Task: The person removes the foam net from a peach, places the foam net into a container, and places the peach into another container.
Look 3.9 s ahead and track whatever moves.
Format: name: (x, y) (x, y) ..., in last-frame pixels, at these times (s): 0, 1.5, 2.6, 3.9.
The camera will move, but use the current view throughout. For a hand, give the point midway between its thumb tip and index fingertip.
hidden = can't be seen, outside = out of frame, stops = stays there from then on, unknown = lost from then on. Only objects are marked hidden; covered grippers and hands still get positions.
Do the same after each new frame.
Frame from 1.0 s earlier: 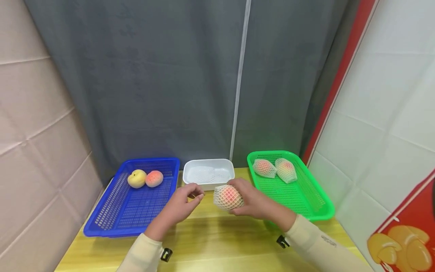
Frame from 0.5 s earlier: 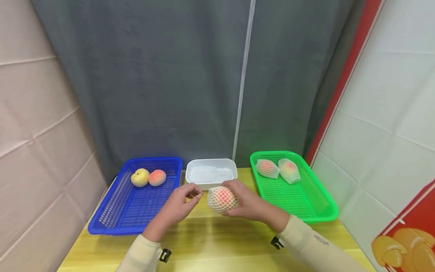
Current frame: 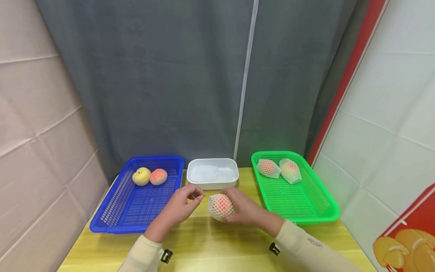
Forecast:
yellow-pink peach: (222, 206) (219, 218) (219, 217) (228, 194)
white foam net: (220, 206) (218, 218) (218, 217) (226, 194)
left hand: (202, 199) (209, 209) (208, 210) (216, 198)
right hand: (221, 209) (221, 212) (218, 218) (224, 196)

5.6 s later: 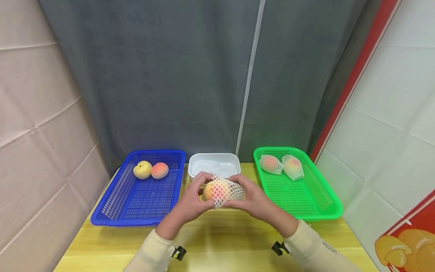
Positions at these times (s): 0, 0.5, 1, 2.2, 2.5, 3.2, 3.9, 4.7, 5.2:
yellow-pink peach: (217, 191) (211, 190) (208, 191) (197, 194) (198, 195) (199, 195) (199, 194) (197, 195) (192, 192)
white foam net: (226, 191) (226, 191) (226, 190) (219, 147) (219, 150) (219, 167) stops
left hand: (216, 193) (214, 190) (212, 190) (200, 192) (200, 192) (201, 192) (201, 192) (200, 192) (194, 189)
right hand: (224, 196) (227, 198) (226, 192) (226, 147) (225, 151) (218, 167) (219, 173) (223, 166) (226, 181)

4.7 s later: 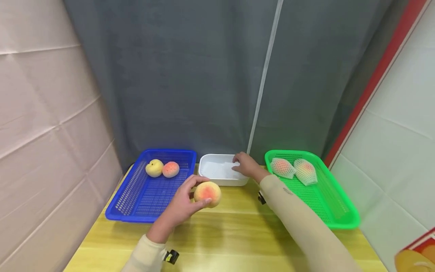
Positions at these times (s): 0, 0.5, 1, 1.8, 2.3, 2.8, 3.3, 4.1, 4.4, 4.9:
yellow-pink peach: (207, 194) (203, 192) (179, 179) (156, 168) (157, 177) (156, 181) (154, 183) (151, 183) stops
left hand: (211, 192) (204, 188) (179, 174) (155, 163) (156, 173) (157, 178) (153, 179) (151, 179) (151, 179) (159, 171)
right hand: (233, 167) (236, 182) (240, 196) (244, 200) (244, 204) stops

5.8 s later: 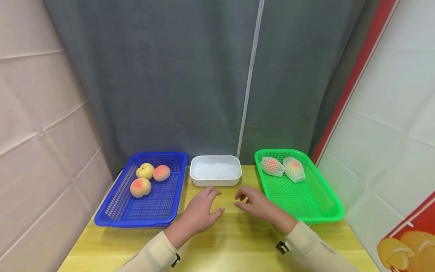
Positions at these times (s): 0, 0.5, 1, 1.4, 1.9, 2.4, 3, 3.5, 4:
left hand: (221, 202) (226, 204) (248, 197) (268, 199) (289, 210) (296, 213) (295, 214) stops
right hand: (236, 203) (239, 201) (262, 190) (278, 184) (284, 180) (288, 175) (292, 162) (292, 162) (287, 167)

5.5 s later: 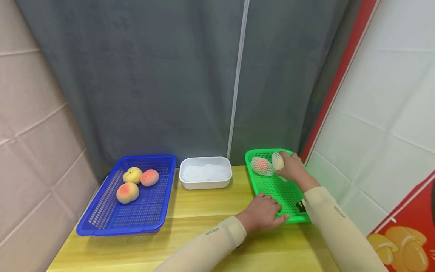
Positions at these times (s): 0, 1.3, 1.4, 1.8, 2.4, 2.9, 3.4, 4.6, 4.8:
yellow-pink peach: (280, 162) (248, 179) (245, 180) (234, 187) (220, 192) (213, 195) (210, 207) (214, 207) (214, 207)
white foam net: (278, 162) (246, 179) (243, 180) (232, 187) (218, 192) (211, 195) (209, 208) (212, 207) (212, 207)
left hand: (284, 218) (224, 188) (218, 188) (207, 190) (195, 190) (191, 190) (194, 194) (200, 200) (199, 201)
right hand: (279, 162) (247, 182) (244, 183) (233, 189) (220, 194) (214, 198) (212, 207) (218, 198) (223, 195)

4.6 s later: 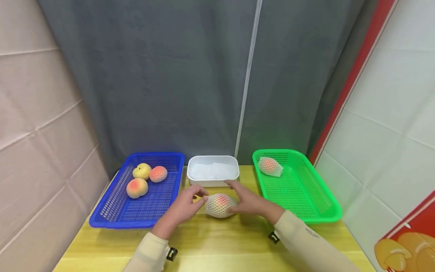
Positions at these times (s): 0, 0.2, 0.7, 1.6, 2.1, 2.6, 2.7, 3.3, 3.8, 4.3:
yellow-pink peach: (220, 206) (220, 206) (220, 206) (220, 205) (220, 204) (224, 194) (225, 192) (225, 193) stops
white foam net: (219, 206) (219, 206) (219, 206) (218, 205) (218, 205) (222, 194) stops
right hand: (225, 197) (230, 194) (227, 200) (219, 208) (218, 207) (223, 197) (224, 196) (223, 196) (221, 199) (220, 199)

